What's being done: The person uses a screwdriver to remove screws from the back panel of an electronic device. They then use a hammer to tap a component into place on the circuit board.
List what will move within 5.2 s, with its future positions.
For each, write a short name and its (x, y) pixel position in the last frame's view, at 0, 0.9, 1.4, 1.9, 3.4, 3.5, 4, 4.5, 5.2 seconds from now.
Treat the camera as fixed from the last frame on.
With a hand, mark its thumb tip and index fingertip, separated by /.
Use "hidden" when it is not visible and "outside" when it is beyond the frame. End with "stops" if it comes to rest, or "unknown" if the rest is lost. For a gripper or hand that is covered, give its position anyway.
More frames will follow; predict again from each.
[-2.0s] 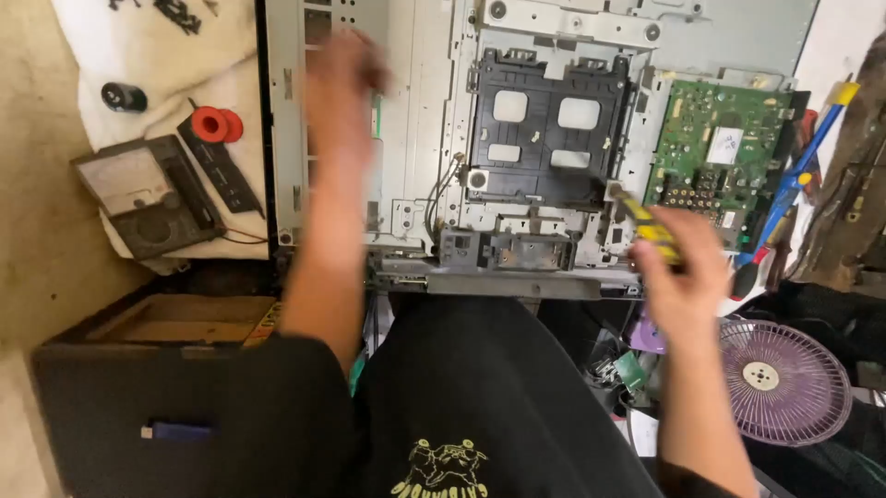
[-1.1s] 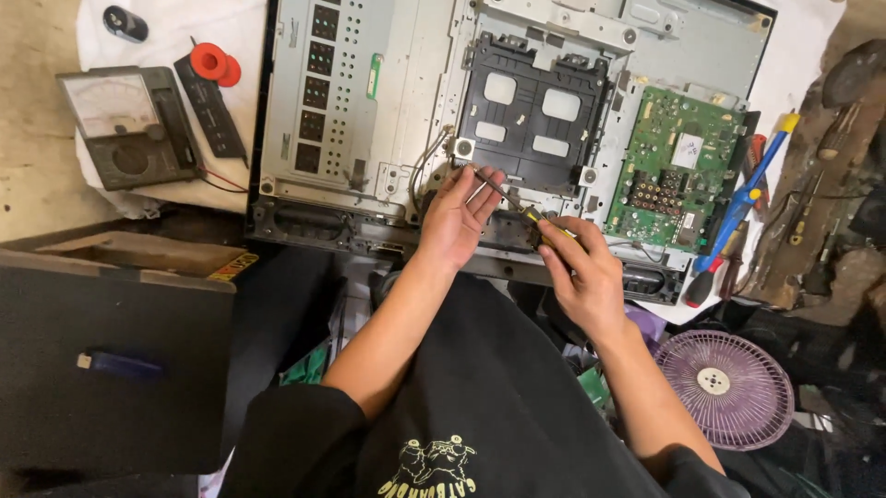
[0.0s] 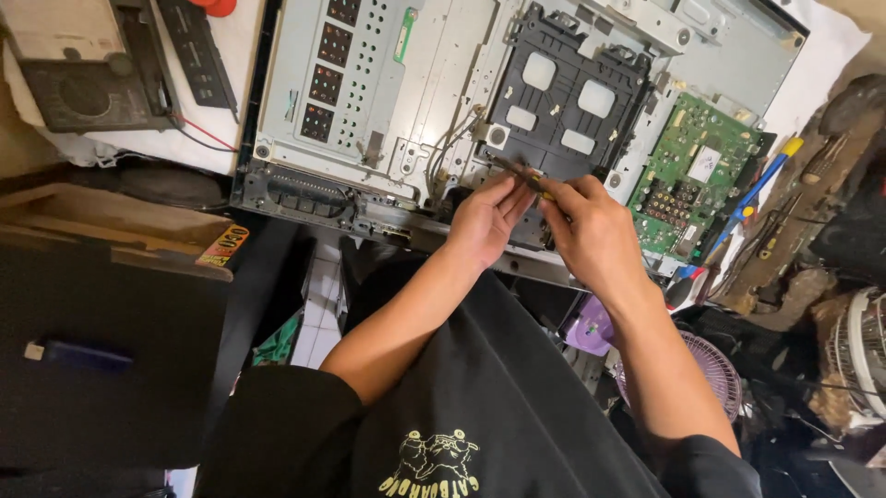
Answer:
yellow and black screwdriver: (536, 183) (520, 165) (517, 165) (517, 165) (527, 170) (528, 171) (529, 167) stops
left hand: (512, 177)/(521, 168) (501, 173)/(508, 164) (501, 172)/(509, 163) (502, 172)/(509, 162) (506, 159)/(516, 162) (506, 156)/(516, 160) (506, 156)/(516, 162) (505, 157)/(516, 158) (475, 166)/(474, 165)
right hand: (543, 202)/(542, 185) (531, 183)/(525, 174) (531, 185)/(527, 175) (532, 183)/(526, 175) (523, 184)/(530, 162) (524, 182)/(531, 164) (526, 176)/(536, 158) (526, 174)/(538, 158) (537, 181)/(535, 158)

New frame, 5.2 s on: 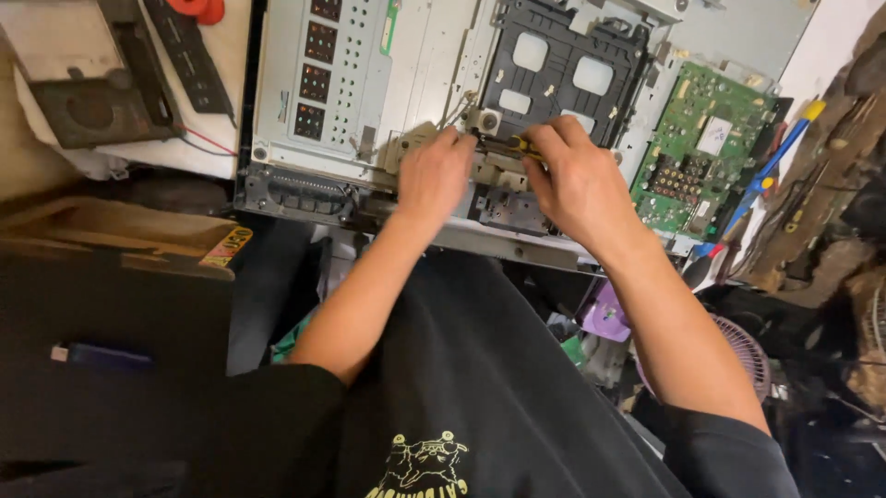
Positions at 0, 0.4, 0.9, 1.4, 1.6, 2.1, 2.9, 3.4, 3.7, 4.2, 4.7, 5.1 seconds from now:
left hand: (472, 152)/(470, 152) (475, 149)/(482, 147) (478, 146)/(475, 152) (474, 149)/(469, 151) (475, 147)/(469, 152) (474, 148)/(469, 153) (485, 149)/(480, 153) (480, 143)/(475, 158) (477, 142)/(478, 161) (509, 148)/(504, 148) (497, 147)/(494, 147) (508, 150)/(505, 149)
right hand: (530, 161)/(526, 138) (536, 163)/(534, 150) (533, 161)/(523, 153) (525, 162)/(520, 154) (524, 160)/(525, 152) (520, 159)/(520, 149) (526, 172)/(533, 155) (501, 156)/(542, 152) (506, 150)/(528, 151) (513, 150)/(537, 150) (535, 160)/(541, 164) (530, 173)/(528, 138)

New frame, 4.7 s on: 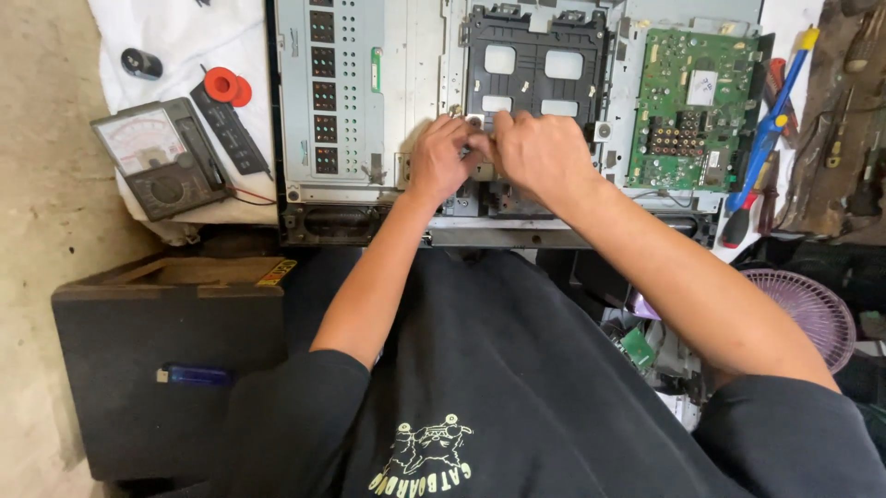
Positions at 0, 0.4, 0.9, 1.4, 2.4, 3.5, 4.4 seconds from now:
yellow and black screwdriver: hidden hidden hidden hidden hidden (678, 206) (709, 215)
left hand: (480, 142)/(477, 142) (489, 140)/(485, 140) (483, 144)/(482, 146) (465, 130)/(474, 116) outside (600, 152)/(606, 152) (611, 171)/(620, 166)
right hand: (505, 138)/(511, 140) (505, 151)/(495, 122) (521, 145)/(502, 123) (492, 132)/(494, 117) (477, 149)/(499, 143) (674, 224)/(685, 207) (706, 225)/(709, 207)

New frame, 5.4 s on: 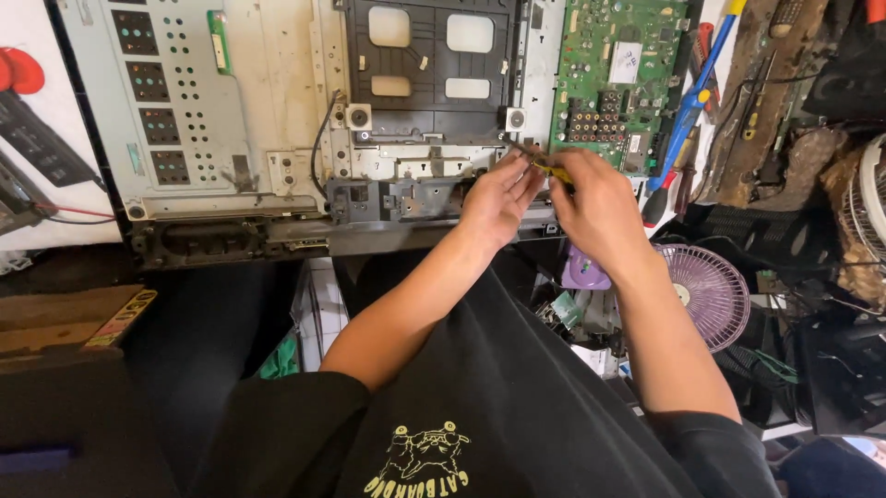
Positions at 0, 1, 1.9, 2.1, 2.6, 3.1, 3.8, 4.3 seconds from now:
yellow and black screwdriver: (551, 170) (544, 156) (539, 158) (539, 148) (530, 155) (536, 155) (544, 163) (574, 136)
left hand: (524, 161)/(524, 151) (520, 141)/(530, 147) (514, 135)/(527, 141) (515, 132)/(531, 141) (514, 136)/(528, 139) (513, 137)/(527, 144) (524, 136)/(534, 150) (401, 167)/(414, 157)
right hand: (552, 179)/(549, 164) (545, 180)/(549, 149) (535, 177)/(542, 152) (542, 155)/(547, 141) (541, 171)/(544, 155) (528, 164)/(550, 155) (543, 166)/(565, 176) (559, 134)/(578, 120)

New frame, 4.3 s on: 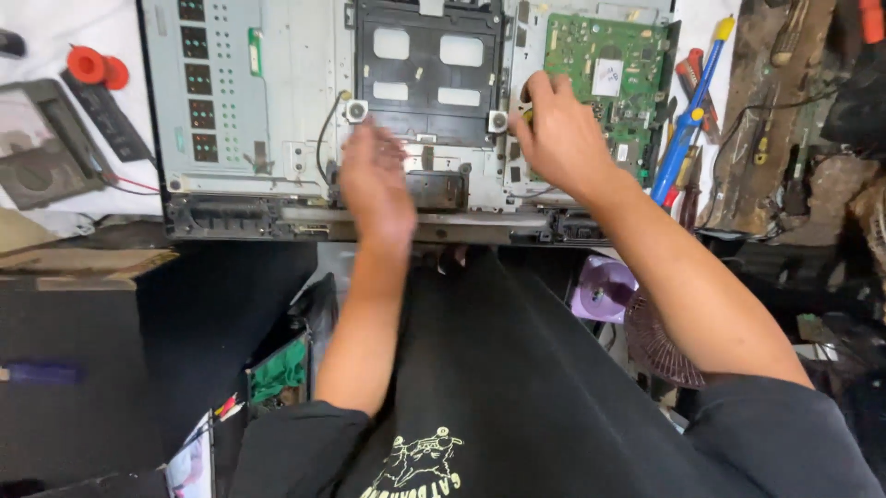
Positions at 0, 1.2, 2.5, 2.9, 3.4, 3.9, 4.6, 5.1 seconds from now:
yellow and black screwdriver: (526, 115) (568, 225) (464, 108) (426, 23) outside outside hidden hidden
left hand: (366, 129)/(378, 122) outside (363, 2)/outside (363, 5)/outside (356, 4)/outside outside outside outside
right hand: (511, 112)/(529, 101) (567, 234)/(582, 219) (462, 115)/(474, 97) (416, 24)/outside outside outside outside outside

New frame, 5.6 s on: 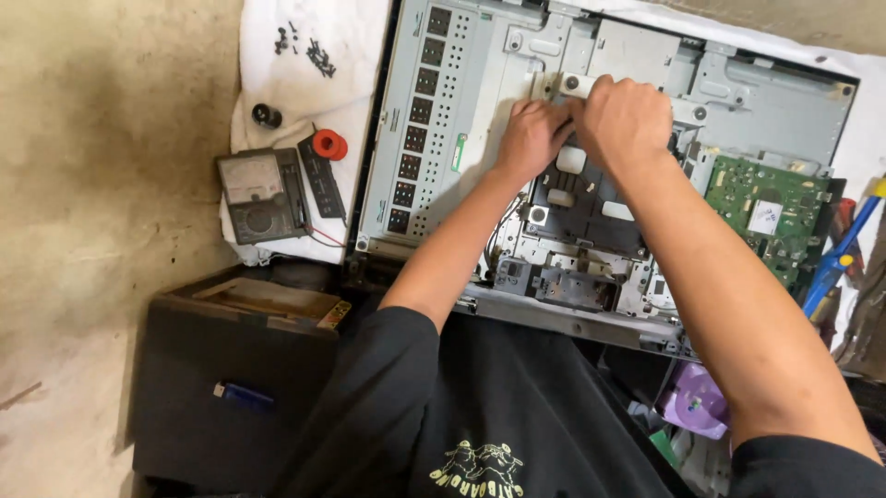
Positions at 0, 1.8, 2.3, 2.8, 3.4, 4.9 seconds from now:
yellow and black screwdriver: hidden hidden (607, 171) (864, 391) outside outside
right hand: (570, 98)/(610, 115) (574, 86)/(595, 80) (626, 187)/(626, 168) (851, 399)/(871, 386) (821, 320)/(824, 310) (760, 345)/(777, 350)

